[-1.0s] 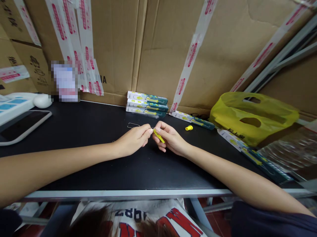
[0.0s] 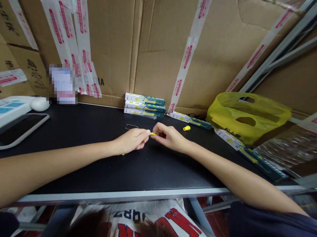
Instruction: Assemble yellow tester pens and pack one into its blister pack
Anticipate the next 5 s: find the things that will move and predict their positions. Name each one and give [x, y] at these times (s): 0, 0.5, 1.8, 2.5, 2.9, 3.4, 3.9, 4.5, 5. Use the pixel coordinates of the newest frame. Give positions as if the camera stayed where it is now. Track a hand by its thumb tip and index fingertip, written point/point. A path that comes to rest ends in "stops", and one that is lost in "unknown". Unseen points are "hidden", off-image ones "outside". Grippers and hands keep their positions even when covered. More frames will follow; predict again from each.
yellow tester pen inner body: [149, 134] [138, 146] [133, 150] [135, 148] [131, 125] [133, 136] [151, 158] [145, 132] [138, 119]
clear plastic pen barrel: hidden hidden hidden hidden hidden hidden [181, 115] [153, 106] [172, 111]
green and white blister pack: [190, 120] [190, 120] [190, 120] [188, 118] [176, 112] [195, 113] [207, 126] stops
left hand: [151, 131]/[145, 143] [150, 134]/[151, 145] [154, 136]/[148, 147] [150, 138]/[146, 144] [142, 111]/[142, 120] [149, 125]/[146, 136] [158, 160]/[149, 166] [149, 132]/[143, 141] [144, 117]/[137, 126]
right hand: [152, 138]/[156, 137] [158, 132]/[153, 129] [156, 132]/[154, 129] [187, 121]/[187, 116] [174, 118]/[174, 110] [189, 114]/[190, 108] [179, 117]/[179, 112] [154, 111]/[154, 110] [187, 102]/[188, 105]

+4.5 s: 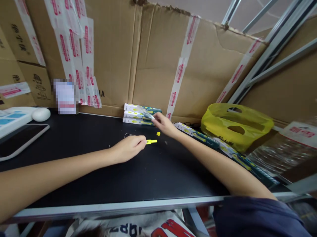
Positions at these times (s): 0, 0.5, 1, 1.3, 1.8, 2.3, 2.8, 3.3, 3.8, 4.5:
yellow tester pen inner body: [144, 142] [136, 130] [139, 133] [142, 147] [146, 149] [146, 148] [155, 138] [170, 124] [167, 129] [168, 127]
clear plastic pen barrel: [150, 117] [168, 122] [160, 126] [163, 132] [168, 134] [168, 134] [176, 120] [191, 110] [182, 110] [181, 114]
left hand: [147, 142]/[142, 150] [142, 128]/[136, 137] [144, 131]/[140, 139] [148, 131]/[148, 128] [147, 132]/[151, 127] [144, 126]/[150, 134] [150, 132]/[151, 136] [152, 145]/[152, 146] [154, 151]/[152, 155] [152, 147]/[152, 152]
right hand: [152, 121]/[152, 120] [181, 114]/[182, 116] [174, 118]/[175, 120] [168, 124]/[163, 126] [153, 145]/[148, 144] [147, 147]/[144, 146] [159, 130]/[157, 132] [174, 115]/[172, 119] [167, 121]/[165, 127] [168, 124]/[163, 122]

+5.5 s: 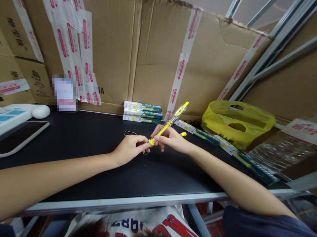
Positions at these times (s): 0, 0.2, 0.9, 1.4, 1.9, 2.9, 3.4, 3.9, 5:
yellow tester pen inner body: [168, 123] [169, 123] [167, 124] [166, 125] [164, 125] [161, 127] stops
clear plastic pen barrel: [171, 120] [171, 121] [169, 121] [167, 122] [166, 123] [162, 125] stops
left hand: [153, 144]/[152, 150] [153, 145]/[154, 149] [152, 145]/[150, 151] [152, 147]/[149, 153] [153, 150]/[150, 156] [153, 152]/[149, 158] stops
right hand: [154, 137]/[154, 137] [154, 139]/[153, 137] [153, 138]/[153, 138] [152, 137]/[152, 138] [152, 140]/[151, 141] [150, 141]/[149, 143] stops

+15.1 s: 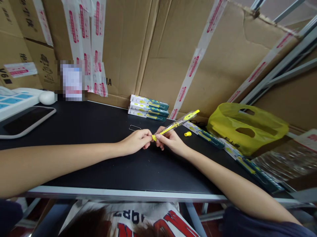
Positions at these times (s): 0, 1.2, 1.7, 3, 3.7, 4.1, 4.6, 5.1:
yellow tester pen inner body: [175, 124] [160, 111] [154, 114] [149, 114] [150, 116] stops
clear plastic pen barrel: [177, 123] [162, 110] [157, 113] [151, 114] [152, 116] stops
small metal spring: hidden [170, 137] hidden hidden [171, 119] [172, 118] [172, 117] [170, 119]
left hand: [154, 137]/[152, 143] [145, 119]/[142, 122] [136, 112]/[136, 117] [132, 111]/[131, 115] [133, 113]/[132, 117] [133, 113]/[131, 116] [132, 113]/[131, 117] [134, 115]/[133, 118]
right hand: [155, 135]/[157, 138] [176, 126]/[174, 125] [169, 138]/[167, 138] [166, 141]/[167, 139] [172, 122]/[173, 116] [173, 119]/[176, 114] [175, 117]/[177, 115] [171, 120]/[173, 118]

